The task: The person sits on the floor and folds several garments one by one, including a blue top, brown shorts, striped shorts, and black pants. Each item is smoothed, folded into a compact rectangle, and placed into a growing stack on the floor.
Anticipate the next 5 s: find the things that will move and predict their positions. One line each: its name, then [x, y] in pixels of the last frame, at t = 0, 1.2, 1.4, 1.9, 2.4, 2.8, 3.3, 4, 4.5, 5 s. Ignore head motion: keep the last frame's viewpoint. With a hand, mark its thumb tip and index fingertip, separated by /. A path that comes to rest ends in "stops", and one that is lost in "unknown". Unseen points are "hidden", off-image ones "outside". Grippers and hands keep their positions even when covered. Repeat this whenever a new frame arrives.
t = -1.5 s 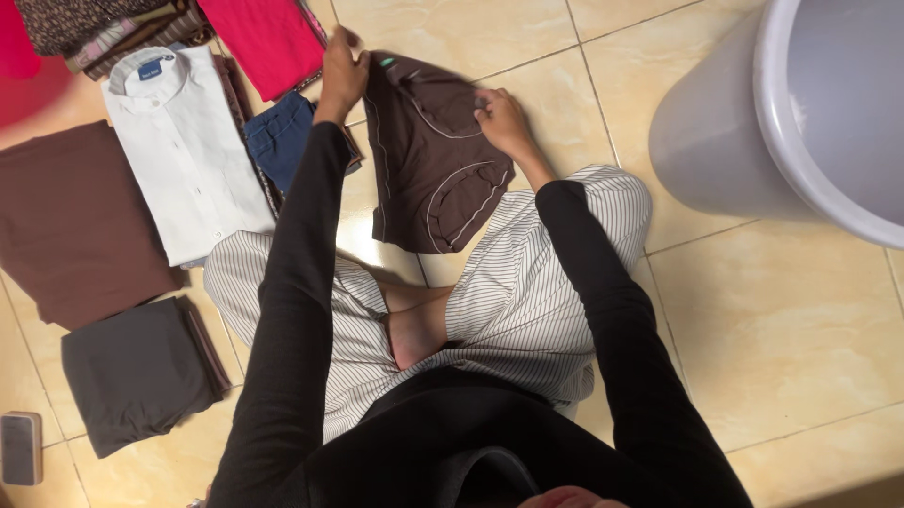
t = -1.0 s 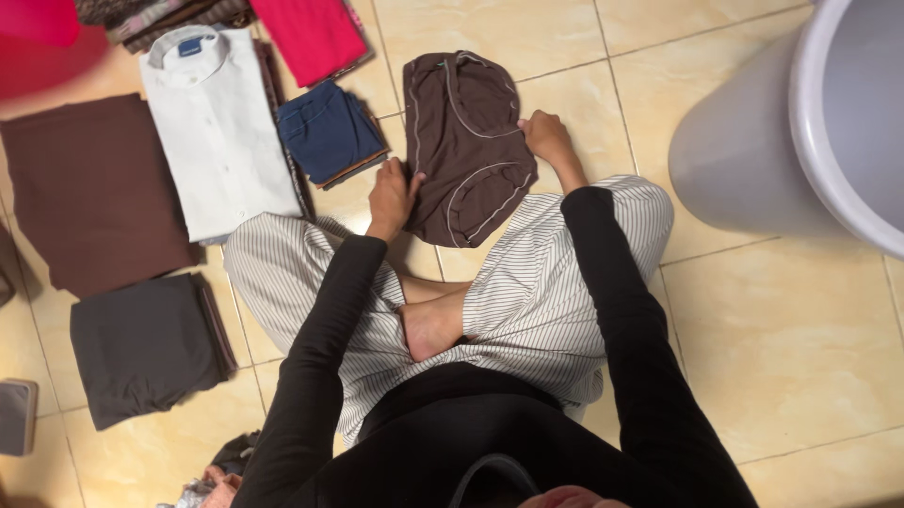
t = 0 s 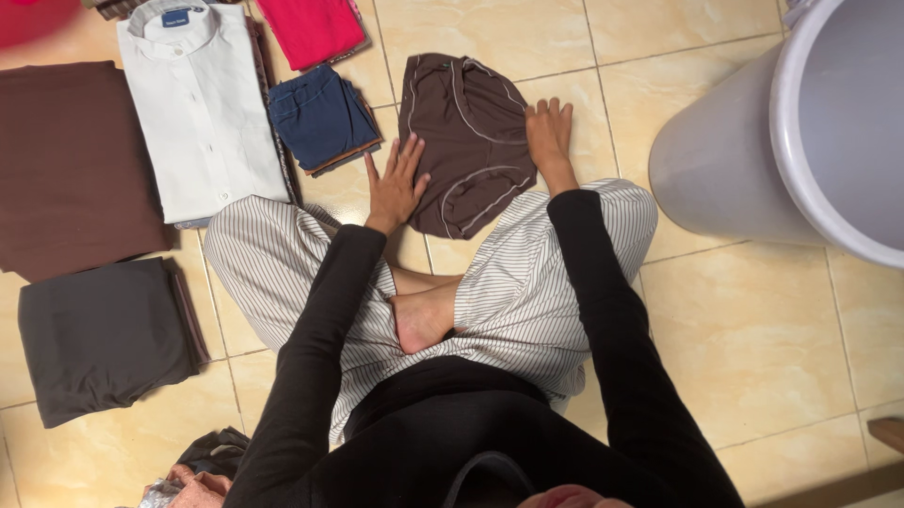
left hand: [426, 175]/[419, 141] [401, 226]/[413, 200] [400, 218]/[413, 197] [401, 212]/[412, 193] [396, 205]/[398, 183] [402, 155]/[392, 137] [417, 159]/[405, 132] [443, 199]/[435, 154] [437, 144]/[425, 125] [410, 52]/[407, 7]
right hand: [535, 128]/[531, 116] [496, 222]/[491, 206] [487, 223]/[484, 216] [460, 237]/[451, 202] [465, 207]/[460, 198] [474, 191]/[490, 171] [478, 193]/[487, 160] [480, 212]/[469, 162] [528, 119]/[528, 119] [522, 124]/[522, 118]

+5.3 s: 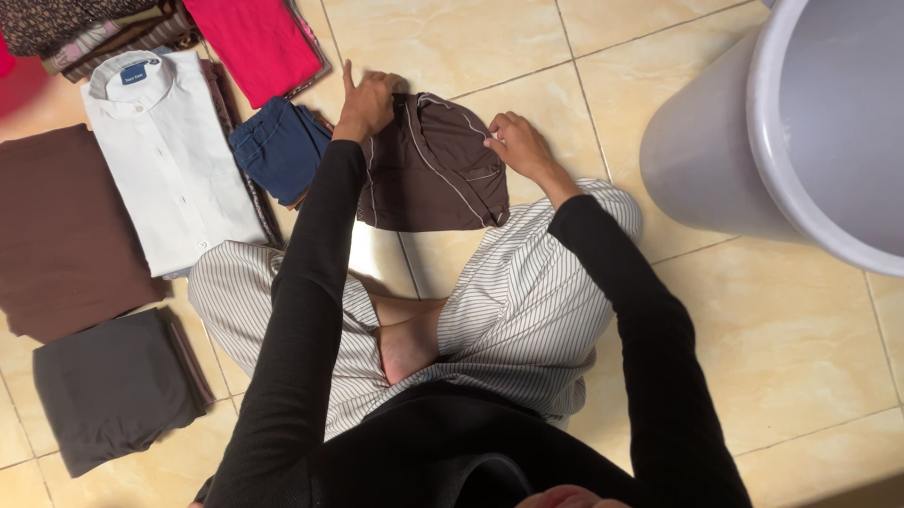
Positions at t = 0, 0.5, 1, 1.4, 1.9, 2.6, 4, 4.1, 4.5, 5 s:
brown underwear with white piping: [431, 165] [431, 165] [438, 194] [436, 192] [440, 177] [432, 171] [423, 175] [421, 178] [403, 183] [399, 183]
left hand: [384, 99]/[396, 77] [385, 108]/[389, 92] [402, 226]/[397, 214] [415, 175]/[409, 156] [424, 165]/[399, 131] [426, 179]/[407, 143] [499, 220]/[460, 174] [492, 215]/[463, 176] [423, 197]/[427, 179] [394, 198]/[376, 187]
right hand: [487, 143]/[494, 133] [494, 138]/[501, 130] [507, 172]/[499, 171] [468, 171]/[461, 154] [466, 153]/[480, 119] [438, 152]/[456, 115] [472, 158]/[487, 146] [475, 154]/[490, 140] [447, 140]/[438, 142] [411, 163]/[405, 148]

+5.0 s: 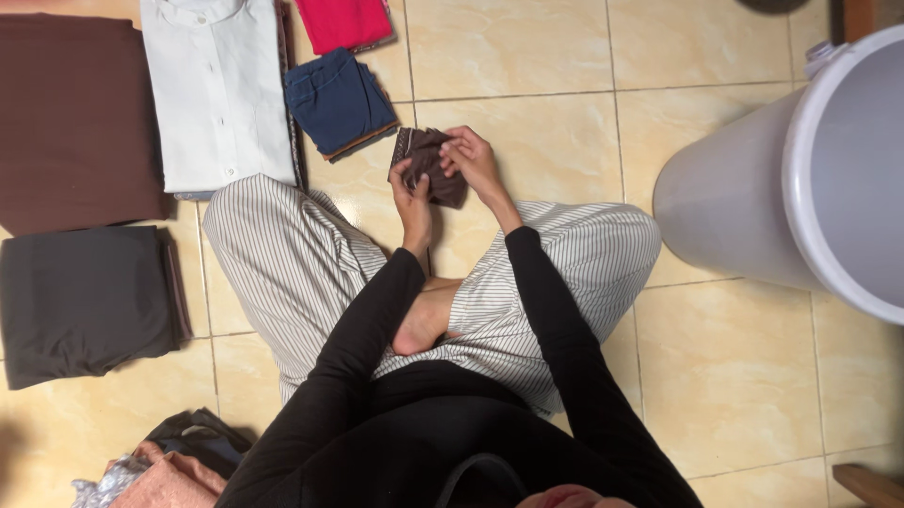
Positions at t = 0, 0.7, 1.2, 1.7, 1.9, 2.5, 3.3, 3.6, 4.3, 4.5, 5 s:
brown underwear with white piping: [431, 165] [429, 161] [433, 149] [445, 148] [444, 137] [362, 88] [357, 113] [357, 127] [351, 109] [364, 109] [351, 115]
left hand: [424, 178]/[410, 163] [410, 174]/[384, 159] [411, 175]/[390, 160] [416, 157]/[405, 152] [391, 173]/[385, 168] [314, 141]/[332, 135] [323, 148]/[299, 134] [343, 129]/[310, 100] [367, 126]/[306, 90] [373, 118]/[319, 84] [547, 173]/[557, 126]
right hand: [447, 149]/[444, 136] [413, 167]/[420, 126] [414, 170]/[417, 131] [418, 181]/[416, 146] [434, 155]/[435, 146] [355, 70]/[346, 77] [367, 97]/[373, 67] [335, 129]/[329, 86] [358, 130]/[372, 89] [401, 150]/[402, 122] [850, 237]/[871, 218]

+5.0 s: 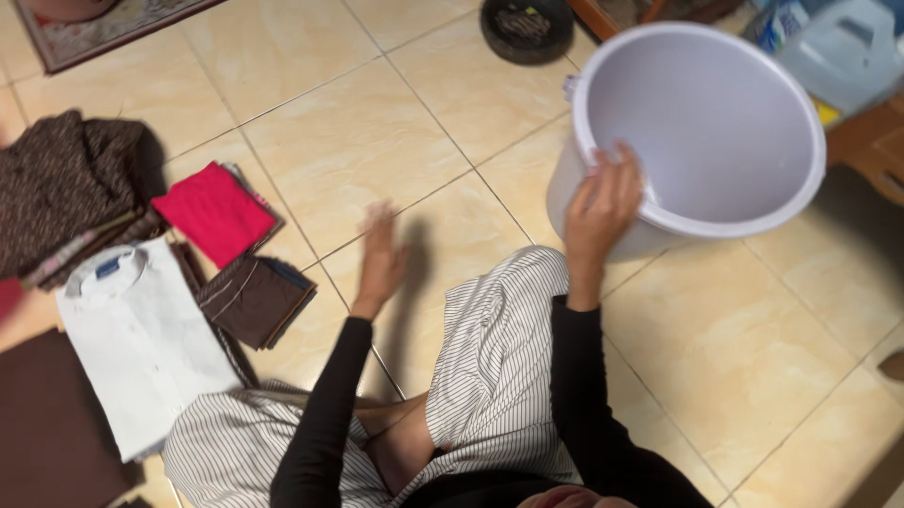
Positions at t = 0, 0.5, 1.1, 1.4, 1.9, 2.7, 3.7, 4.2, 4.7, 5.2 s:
gray striped boxer shorts: hidden hidden hidden hidden [711, 25] [354, 215] [371, 278] [385, 265] stops
left hand: [407, 244]/[392, 209] [633, 223]/[667, 176] [625, 192]/[648, 152] [636, 192]/[657, 161] [618, 216]/[642, 162] [300, 282]/[291, 269] [317, 324]/[297, 322] [347, 279]/[314, 258] [385, 295]/[340, 265] [373, 299]/[341, 278]
right hand: [589, 174]/[588, 157] [628, 137]/[620, 135] [621, 163]/[625, 159] [622, 158]/[630, 155] outside [388, 284]/[355, 253] [433, 251]/[449, 248] [450, 216]/[452, 197] [433, 230]/[443, 199] [438, 226]/[448, 206]

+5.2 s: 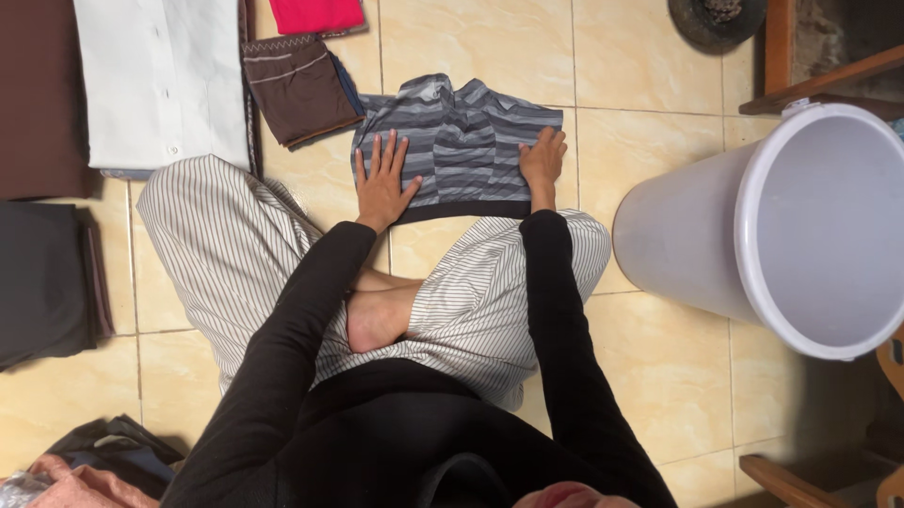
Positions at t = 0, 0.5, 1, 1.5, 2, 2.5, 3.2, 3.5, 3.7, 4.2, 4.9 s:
gray striped boxer shorts: [455, 148] [464, 151] [463, 154] [470, 153] [479, 154] [474, 154] [479, 153] [468, 147] [460, 149] [465, 153] [445, 151]
left hand: [423, 181]/[405, 140] [383, 101]/[381, 84] [375, 103]/[378, 81] [375, 114]/[375, 90] [417, 73]/[409, 56] [451, 98]/[448, 74] [457, 154]/[457, 120] [510, 136]/[517, 121] [544, 149]/[555, 137] [538, 150]/[553, 134] [420, 134]/[430, 113]
right hand: [520, 147]/[542, 134] [376, 212]/[379, 196] [390, 218]/[389, 208] [406, 209]/[408, 201] [414, 212]/[410, 205] [445, 204]/[457, 183] [423, 232]/[432, 188] [532, 196]/[544, 192] [527, 204]/[537, 208] [505, 197]/[515, 196] [436, 213]/[439, 197]

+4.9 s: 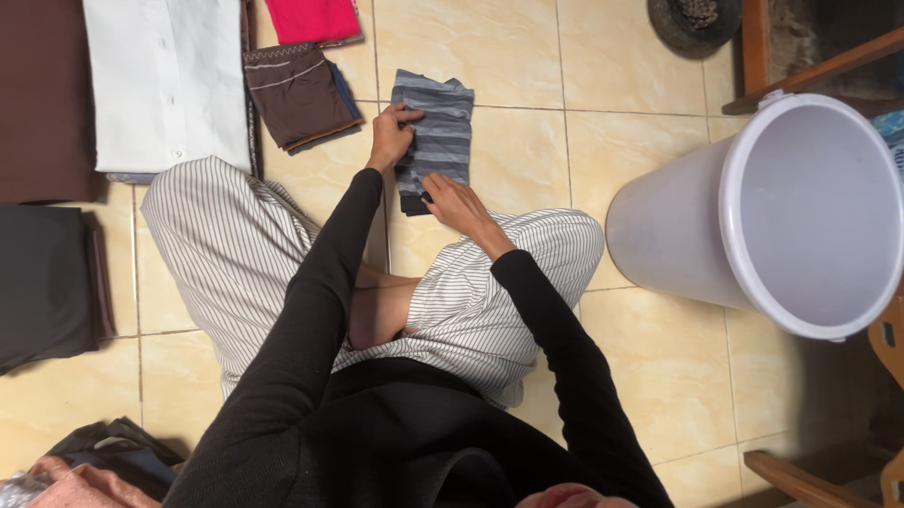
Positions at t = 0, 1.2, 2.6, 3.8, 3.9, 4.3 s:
gray striped boxer shorts: [434, 141] [437, 145] [430, 177] stops
left hand: [409, 126]/[419, 105] [485, 141]/[482, 90] [403, 185]/[398, 159] [443, 191]/[415, 151] stops
right hand: [426, 202]/[428, 186] [426, 237]/[425, 181] [464, 179]/[466, 177] [422, 178]/[434, 142] stops

